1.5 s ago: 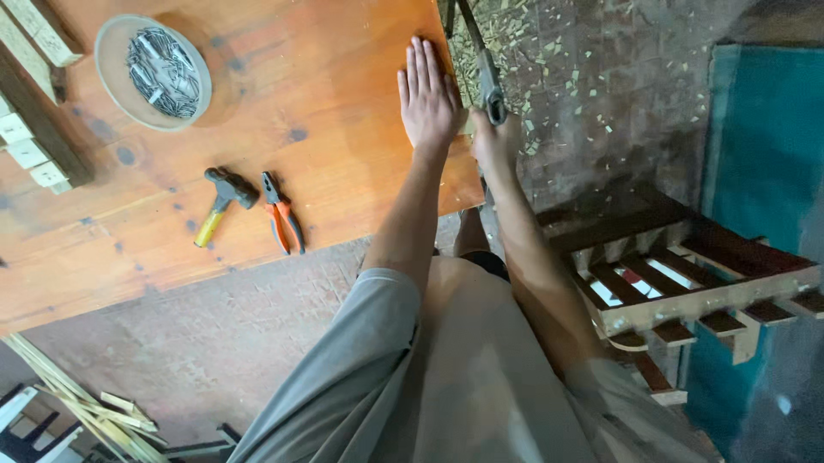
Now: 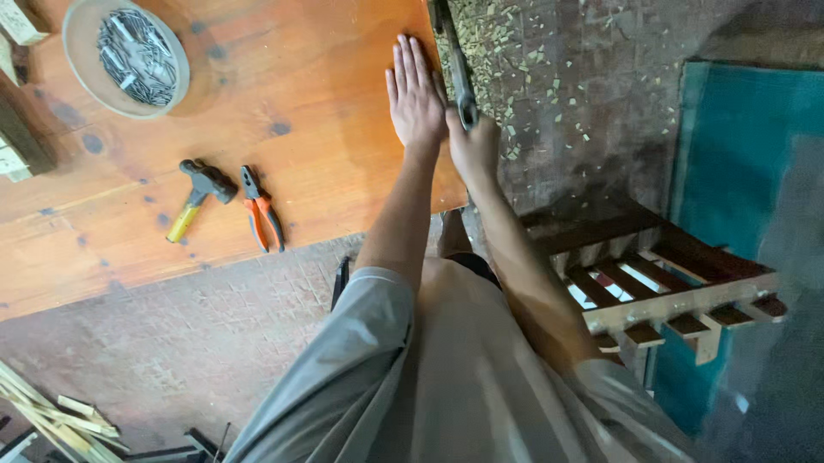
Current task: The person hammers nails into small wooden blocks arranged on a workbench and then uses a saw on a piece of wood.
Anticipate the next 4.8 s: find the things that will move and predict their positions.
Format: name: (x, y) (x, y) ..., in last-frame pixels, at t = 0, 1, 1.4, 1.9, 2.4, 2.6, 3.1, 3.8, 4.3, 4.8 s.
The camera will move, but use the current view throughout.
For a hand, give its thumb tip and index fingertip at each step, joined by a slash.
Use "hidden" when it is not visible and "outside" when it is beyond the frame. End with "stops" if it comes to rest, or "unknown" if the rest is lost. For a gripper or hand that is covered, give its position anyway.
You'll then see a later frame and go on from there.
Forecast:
hacksaw with grey handle: (455, 54) (456, 57) (481, 113) (460, 75) (468, 89) (459, 61) (474, 103) (457, 75) (464, 103) (537, 81)
right hand: (451, 114)/(459, 135) (458, 115)/(470, 134) (472, 172)/(482, 191) (451, 134)/(460, 154) (462, 155)/(470, 175) (450, 110)/(459, 133) (464, 154)/(474, 169) (453, 130)/(463, 148) (458, 159)/(470, 187) (519, 149)/(516, 173)

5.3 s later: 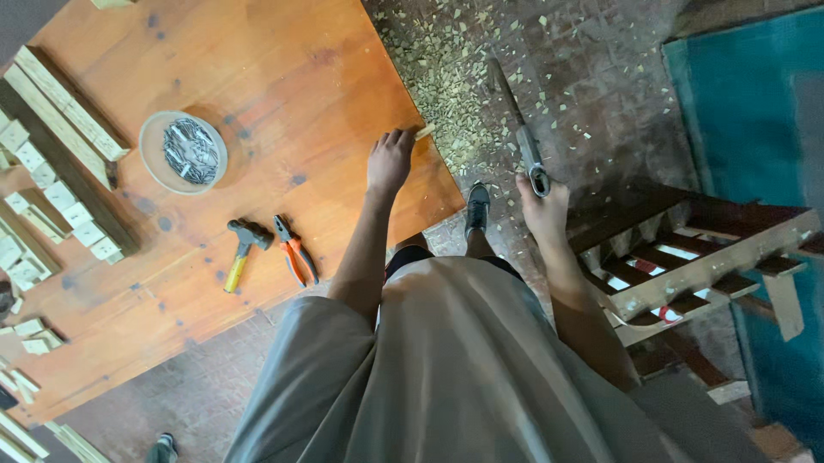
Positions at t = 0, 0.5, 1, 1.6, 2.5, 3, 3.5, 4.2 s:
hacksaw with grey handle: (518, 123) (464, 118) (447, 119) (434, 131) (431, 125) (417, 105) (420, 91) (419, 100)
left hand: (413, 143)/(409, 141) (410, 124)/(403, 124) (409, 106)/(384, 86) (410, 112)/(387, 92) stops
right hand: (518, 177)/(524, 196) (474, 175)/(482, 196) (457, 175)/(464, 192) (447, 191)/(467, 211) (435, 167)/(451, 188) (420, 145)/(435, 165) (425, 124)/(432, 137) (426, 138)/(438, 153)

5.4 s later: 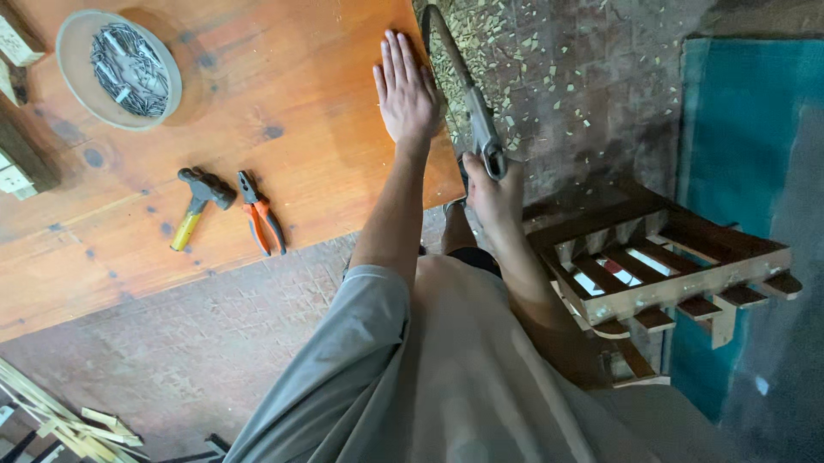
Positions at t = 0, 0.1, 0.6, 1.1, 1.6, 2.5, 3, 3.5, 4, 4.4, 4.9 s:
hacksaw with grey handle: (467, 90) (458, 76) (463, 87) (460, 74) (459, 91) (519, 98) (520, 113) (493, 100) (498, 109) (474, 91) (470, 100)
left hand: (423, 68)/(400, 36) (422, 68)/(398, 37) (422, 71)/(400, 37) (424, 71)/(399, 36) (421, 73)/(400, 39) (424, 135)/(417, 105) (429, 98)/(422, 89) (438, 70)/(416, 35) (434, 66)/(406, 35) (433, 72)/(408, 41) (426, 73)/(402, 43)
right hand: (463, 149)/(470, 171) (454, 132)/(463, 154) (457, 138)/(464, 163) (456, 126)/(466, 154) (461, 125)/(467, 151) (509, 171)/(511, 197) (513, 185)/(512, 211) (490, 185)/(495, 201) (483, 175)/(491, 198) (475, 166)/(484, 197) (471, 173)/(488, 208)

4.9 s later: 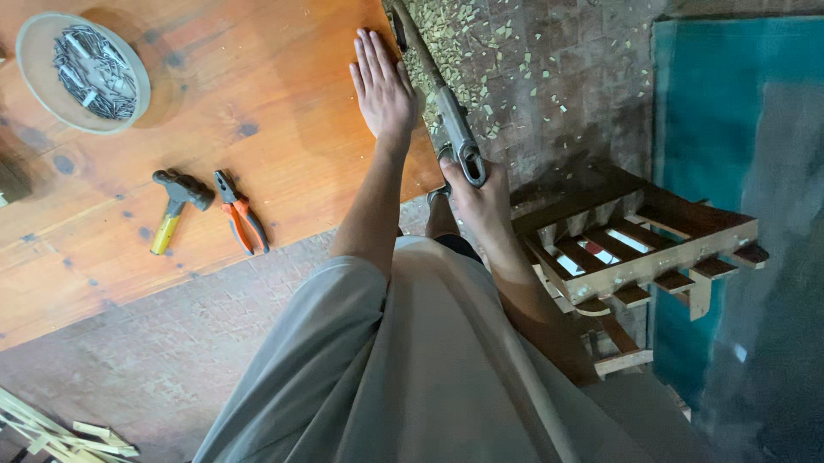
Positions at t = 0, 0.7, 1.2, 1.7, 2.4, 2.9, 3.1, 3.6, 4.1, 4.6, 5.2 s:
hacksaw with grey handle: (440, 87) (437, 93) (439, 87) (423, 54) (426, 53) (437, 62) (423, 39) (440, 72) (439, 70) (429, 46) (430, 50)
right hand: (445, 160)/(464, 193) (440, 164)/(454, 194) (437, 152)/(441, 177) (418, 104)/(431, 123) (415, 88)/(429, 104) (432, 126)/(440, 141) (417, 92)/(434, 104) (437, 143)/(452, 165) (428, 135)/(440, 152) (427, 102)/(439, 114) (429, 98)/(443, 124)

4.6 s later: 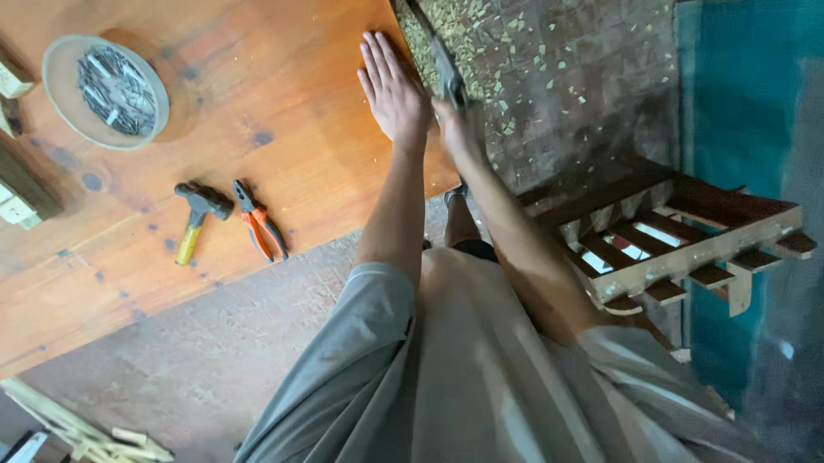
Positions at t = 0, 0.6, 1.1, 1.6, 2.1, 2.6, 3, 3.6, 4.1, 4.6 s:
hacksaw with grey handle: (436, 49) (442, 55) (434, 48) (436, 50) (472, 63) (541, 115) (430, 192) (316, 193) (342, 151) (309, 136)
small flat pale wood piece: hidden hidden hidden hidden hidden (408, 116) (414, 110) (330, 120) stops
left hand: (410, 82)/(379, 39) (409, 83)/(378, 39) (413, 76)/(375, 37) (407, 76)/(376, 36) (409, 85)/(371, 41) (400, 129)/(388, 104) (412, 132)/(394, 89) (336, 141)/(308, 123) (325, 242)/(305, 223) (255, 254)/(247, 231)
right hand: (437, 106)/(450, 117) (438, 102)/(454, 127) (434, 93)/(447, 124) (438, 84)/(446, 114) (469, 100)/(474, 124) (526, 175)/(535, 203) (453, 255)/(479, 255) (386, 250)/(414, 236) (395, 211)/(409, 198) (380, 209)/(398, 196)

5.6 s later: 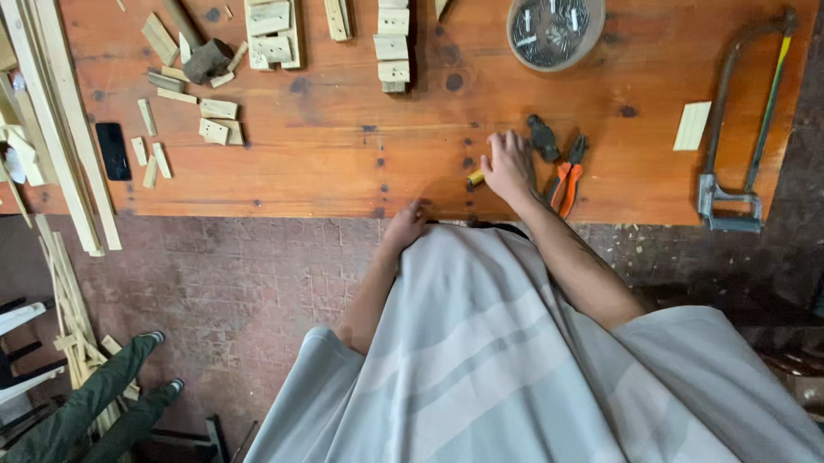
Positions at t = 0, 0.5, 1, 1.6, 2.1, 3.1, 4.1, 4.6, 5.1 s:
wooden slat with pointed end: (443, 6) (443, 6) (458, 11) (433, 125) (432, 129) (396, 146) (390, 139) stops
wooden slat with square ends: hidden hidden hidden (449, 117) (438, 153) (397, 174) (393, 167) (392, 165) (381, 167)
left hand: (427, 218)/(433, 203) (391, 202)/(396, 193) (371, 213)/(375, 203) (392, 195)/(391, 175) (415, 189)/(410, 143) (380, 185)/(381, 164) (378, 180)/(377, 160) (379, 179)/(376, 159) (322, 165)/(311, 150)
right hand: (488, 158)/(495, 144) (464, 18)/outside outside (404, 161)/(449, 135) (471, 165)/(488, 152) (443, 159)/(441, 131) (440, 152)/(439, 125) (442, 149)/(440, 123) (394, 149)/(396, 133)

